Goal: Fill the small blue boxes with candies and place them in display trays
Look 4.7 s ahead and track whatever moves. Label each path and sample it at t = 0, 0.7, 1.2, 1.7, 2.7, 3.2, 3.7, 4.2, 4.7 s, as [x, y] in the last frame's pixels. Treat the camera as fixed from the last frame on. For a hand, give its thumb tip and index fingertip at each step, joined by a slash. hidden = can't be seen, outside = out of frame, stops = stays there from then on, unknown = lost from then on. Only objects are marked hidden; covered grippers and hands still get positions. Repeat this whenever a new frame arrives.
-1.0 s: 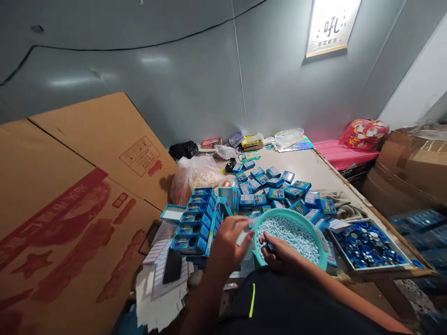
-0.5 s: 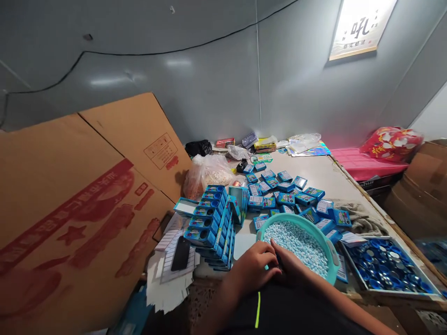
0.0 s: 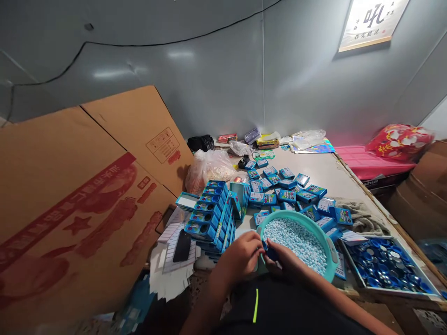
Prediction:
round blue cap: [265, 246] [214, 211] hidden hidden hidden hidden hidden hidden hidden
left hand: [258, 249]/[261, 251] [224, 211]/[217, 211] [217, 218]/[220, 218] [260, 257]/[258, 252] [205, 233]/[208, 219] [203, 233]/[208, 221] [207, 243]/[203, 223] [225, 244]/[197, 227] [223, 245]/[197, 228]

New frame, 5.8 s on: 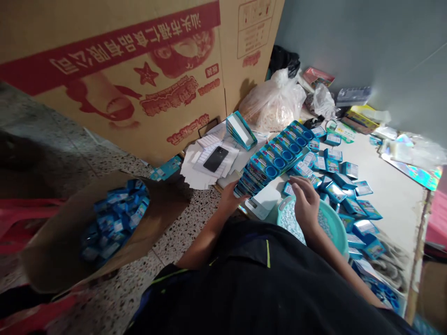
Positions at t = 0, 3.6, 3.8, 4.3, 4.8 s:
empty teal display tray: hidden hidden hidden [261, 172] [246, 177]
nested stack of empty teal display trays: hidden [278, 153] [283, 153] [289, 151] [289, 151]
left hand: [249, 196]/[242, 180] [239, 195]/[236, 194] [248, 198]/[247, 193] [258, 186]/[260, 177] [251, 183]/[254, 177]
right hand: [292, 185]/[288, 180] [286, 156]/[292, 144] [295, 155]/[295, 142] unknown

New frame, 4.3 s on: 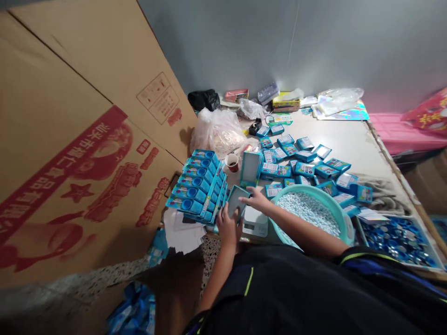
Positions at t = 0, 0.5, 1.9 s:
empty teal display tray: [237, 203] [232, 211] [238, 212]
left hand: [243, 217]/[239, 207] [240, 213]/[239, 206] [251, 181]/[250, 178]

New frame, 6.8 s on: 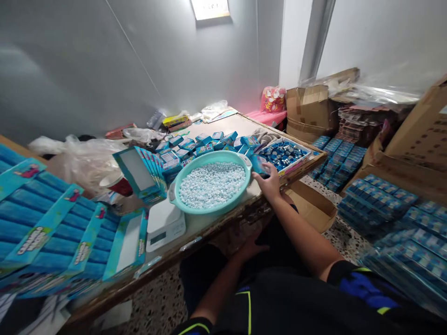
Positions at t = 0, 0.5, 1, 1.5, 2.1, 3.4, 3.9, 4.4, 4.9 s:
small blue candy box: [258, 166] [198, 171] [192, 170] [194, 171] [196, 172] [198, 173] [197, 172] [199, 173] [193, 171]
left hand: [272, 240]/[270, 237] [210, 191]/[195, 169] [200, 172]/[196, 165] [200, 174]/[195, 164] [200, 178]/[198, 166] [202, 177]/[198, 164] [202, 177]/[197, 163] [202, 175]/[199, 165] [200, 175]/[193, 167]
right hand: [257, 172]/[262, 163] [206, 160]/[205, 160] [217, 209]/[210, 188] [215, 195]/[209, 185] [193, 149]/[199, 145] [192, 146]/[201, 153] [194, 144]/[201, 151] [188, 145]/[191, 155] [187, 141]/[182, 158]

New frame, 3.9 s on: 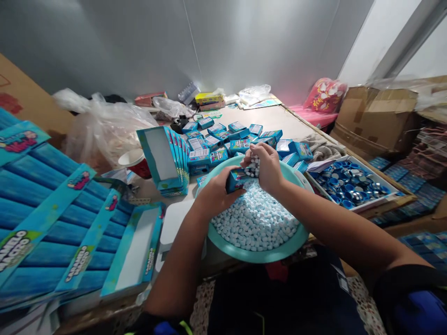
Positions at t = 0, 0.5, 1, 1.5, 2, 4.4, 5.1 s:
small blue candy box: [239, 181] [240, 182] [231, 176] [230, 179] [228, 178] hidden [218, 170]
left hand: [245, 190]/[240, 168] [246, 188]/[241, 169] [239, 185]/[231, 169] stops
right hand: [250, 143]/[254, 156] [245, 146]/[242, 159] [247, 140]/[228, 161] [242, 167]/[233, 151] [235, 167]/[236, 171] [231, 209]/[230, 193] [229, 174]/[235, 167]

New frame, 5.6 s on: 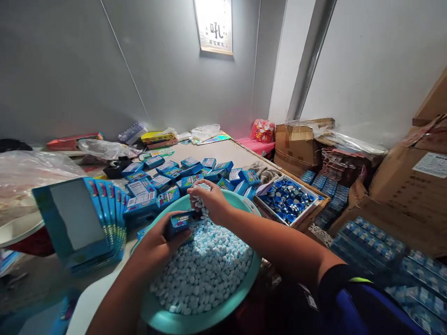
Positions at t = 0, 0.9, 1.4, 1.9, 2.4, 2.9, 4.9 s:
small blue candy box: [182, 225] [181, 228] [186, 230] [178, 231] [174, 226] [170, 223] [163, 224]
left hand: [194, 230]/[189, 216] [193, 228]/[187, 213] [191, 226]/[184, 212] [188, 224]/[179, 213] [186, 222]/[173, 211] [185, 220]/[169, 209] [173, 213]/[159, 207]
right hand: [186, 191]/[194, 188] [189, 190]/[193, 191] [187, 193]/[190, 193] [190, 187]/[186, 185] [183, 200]/[181, 199] [185, 207]/[182, 205] unknown

